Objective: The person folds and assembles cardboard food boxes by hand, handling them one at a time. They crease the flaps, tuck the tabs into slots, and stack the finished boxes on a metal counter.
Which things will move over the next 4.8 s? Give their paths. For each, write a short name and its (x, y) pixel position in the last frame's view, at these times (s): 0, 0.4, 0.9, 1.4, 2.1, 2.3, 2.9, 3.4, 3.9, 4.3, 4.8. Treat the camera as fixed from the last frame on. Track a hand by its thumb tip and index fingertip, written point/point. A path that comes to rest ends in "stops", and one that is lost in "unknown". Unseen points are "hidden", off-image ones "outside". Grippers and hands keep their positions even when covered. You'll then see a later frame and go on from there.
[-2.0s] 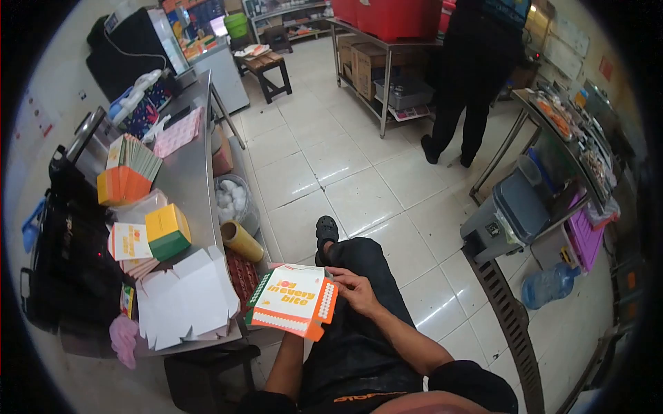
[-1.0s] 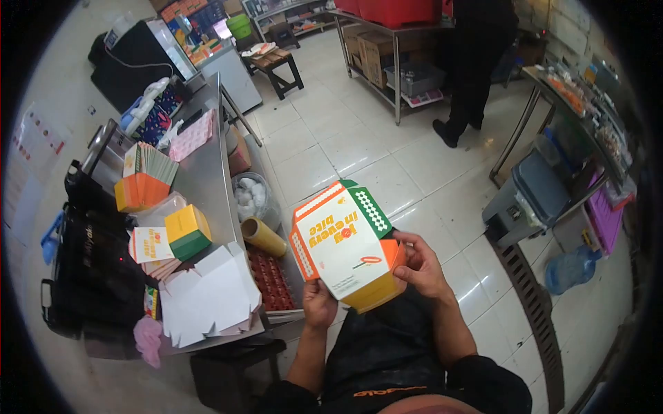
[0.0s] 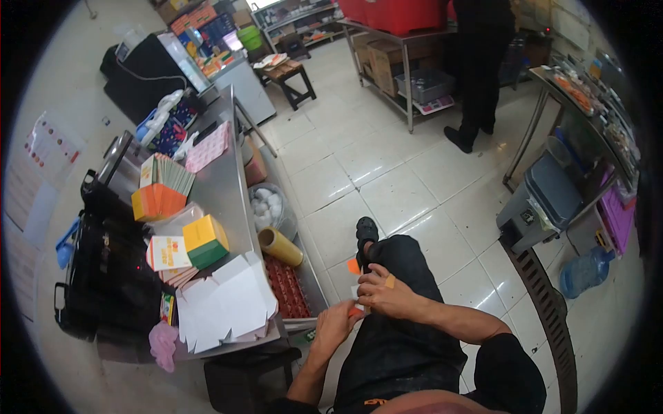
printed cardboard food box: (354, 298) (357, 311) (358, 300) (358, 300) (357, 297) (355, 297) (349, 292) (366, 291) (358, 321) (361, 325) (365, 324)
left hand: (364, 319)/(358, 301) (370, 321)/(371, 316) (370, 307)/(370, 300) (373, 307)/(373, 297) (377, 307)/(375, 298) (376, 307)/(374, 299) (364, 297)/(360, 290) (380, 312)/(379, 302) (340, 294)/(346, 288) (356, 297)/(347, 286) (359, 299)/(352, 291)
right hand: (371, 307)/(363, 303) (378, 312)/(376, 306) (378, 305)/(383, 297) (379, 305)/(381, 298) (378, 303)/(382, 297) (377, 305)/(381, 299) (379, 310)/(368, 293) (366, 303)/(373, 275) (369, 308)/(362, 294) (367, 311)/(363, 298) (376, 297)/(379, 290)

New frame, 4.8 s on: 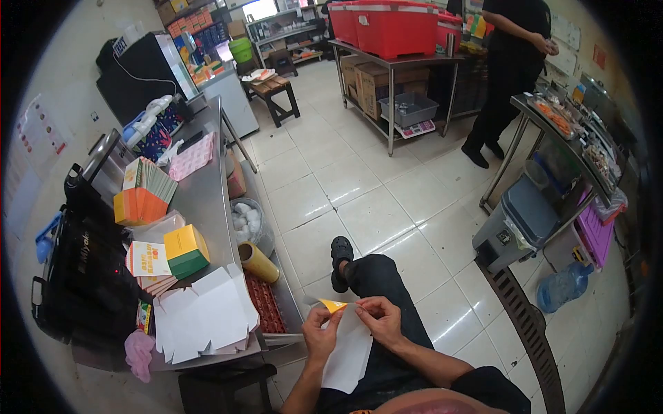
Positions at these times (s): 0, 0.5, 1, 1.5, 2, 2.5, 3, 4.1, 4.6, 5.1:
printed cardboard food box: (346, 338) (349, 341) (348, 342) (345, 346) (346, 346) (336, 301) (331, 308) (324, 319) (321, 304) (319, 311)
left hand: (340, 314)/(332, 306) (349, 316)/(346, 313) (349, 320)/(345, 312) (351, 321)/(346, 311) (353, 317)/(345, 306) (335, 329)/(340, 330) (298, 343)/(299, 346) (301, 312)/(307, 300) (332, 306)/(327, 301) (336, 312)/(333, 309)
right hand: (357, 312)/(359, 305) (355, 312)/(354, 307) (356, 316)/(351, 312) (355, 319)/(350, 317) (355, 318)/(351, 317) (381, 285)/(374, 277) (374, 287)/(386, 268) (342, 310)/(336, 303) (344, 302)/(342, 296) (346, 308)/(338, 305)

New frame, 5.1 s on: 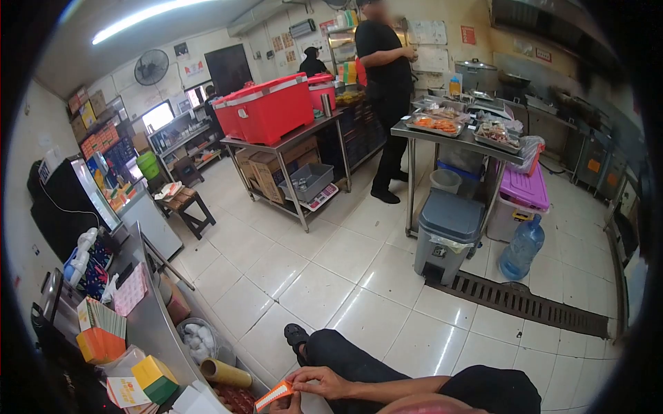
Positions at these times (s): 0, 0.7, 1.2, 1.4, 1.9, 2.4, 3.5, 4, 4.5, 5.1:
printed cardboard food box: (282, 396) (284, 388) (287, 390) (298, 394) (310, 406) (315, 405) (277, 362) (279, 405) (273, 401) (273, 402)
left hand: (299, 392)/(296, 391) (292, 388)/(283, 386) (290, 389)/(284, 388) (287, 390)/(277, 390) (280, 398)/(277, 394) (289, 394)/(285, 393) (319, 391)/(309, 382) (303, 390)/(298, 385) (303, 389)/(298, 384) (297, 392)/(293, 388)
right hand: (299, 387)/(293, 386) (300, 388)/(297, 386) (301, 386)/(294, 379) (299, 390)/(292, 381) (305, 395)/(300, 392) (322, 389)/(312, 387) (309, 371)/(310, 374) (305, 389)/(300, 382) (305, 384)/(301, 379) (305, 390)/(302, 383)

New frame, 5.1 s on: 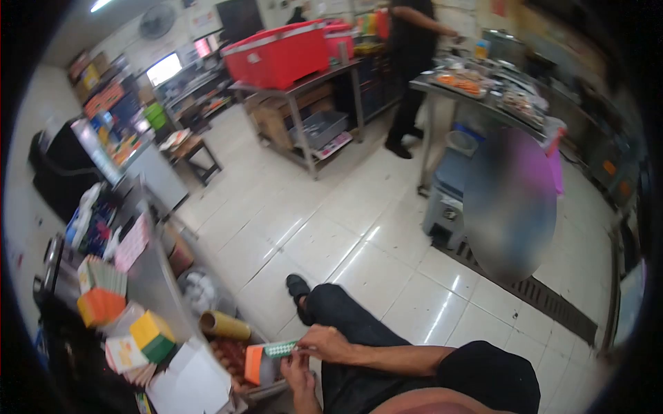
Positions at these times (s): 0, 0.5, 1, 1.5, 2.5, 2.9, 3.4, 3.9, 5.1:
printed cardboard food box: (269, 361) (279, 361) (305, 362) (309, 368) (129, 329) (143, 332) (138, 338) stops
printed cardboard food box: (190, 381) (190, 381) (190, 381) (190, 381) (190, 381) (190, 381) outside outside outside
left hand: (294, 351)/(291, 346) (298, 356)/(295, 354) (272, 357)/(275, 357) (276, 370)/(260, 361) (216, 387)/(195, 380) (225, 391)/(199, 381) (224, 394)/(216, 386) (223, 387)/(219, 381) outside
right hand: (302, 350)/(300, 342) (303, 343)/(298, 338) (307, 361)/(303, 352) (322, 366)/(313, 364) (125, 344)/(127, 313) (146, 357)/(136, 326) (172, 331)/(168, 311) (271, 319)/(270, 313) (281, 315)/(279, 307)

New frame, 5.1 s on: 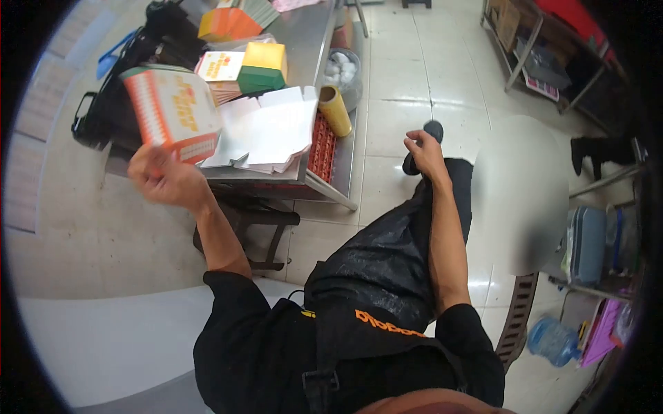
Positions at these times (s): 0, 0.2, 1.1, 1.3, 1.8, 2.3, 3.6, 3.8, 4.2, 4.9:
printed cardboard food box: (176, 114) (201, 100) (388, 92) (376, 95) (371, 120) (367, 119) (360, 138) (364, 141) (398, 136) (379, 185)
left hand: (154, 146)/(159, 153) (120, 206)/(131, 141) (425, 124)/(415, 111) (406, 117)/(394, 109) (423, 125)/(412, 113) (429, 127)/(419, 114) (415, 146)/(405, 132) (422, 153)/(413, 138) (400, 129)/(406, 127) (393, 186)/(400, 160)
right hand: (407, 140)/(410, 133) (382, 148)/(395, 119) (443, 169)/(450, 157) (435, 164)/(440, 154) (443, 152)/(440, 152) (438, 160)/(436, 157) (426, 155)/(423, 149) (424, 158)/(424, 149) (438, 151)/(450, 141) (393, 186)/(389, 178)

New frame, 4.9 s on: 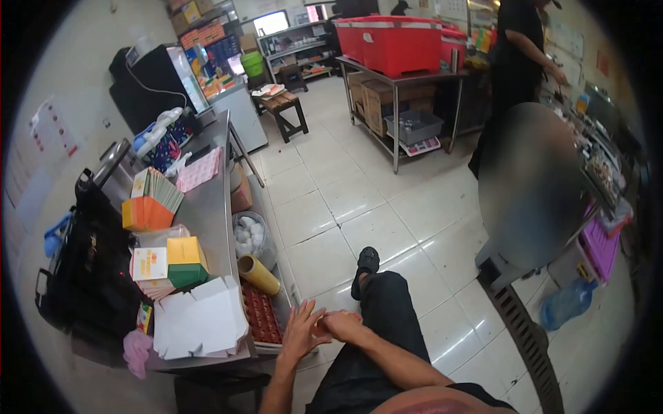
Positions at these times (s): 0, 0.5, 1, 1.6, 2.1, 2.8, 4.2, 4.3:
left hand: (327, 333)/(321, 311) (319, 342)/(313, 339) (332, 340)/(332, 341) (323, 328)/(324, 321) (318, 321)/(320, 316) (327, 319)/(326, 313) (302, 306)/(311, 305) (306, 307)/(309, 306)
right hand: (329, 330)/(323, 325) (321, 328)/(324, 323) (324, 324)/(329, 319) (327, 321)/(330, 315) (331, 317)/(332, 312) (334, 315)/(336, 310) (325, 319)/(320, 309) (326, 317)/(321, 308)

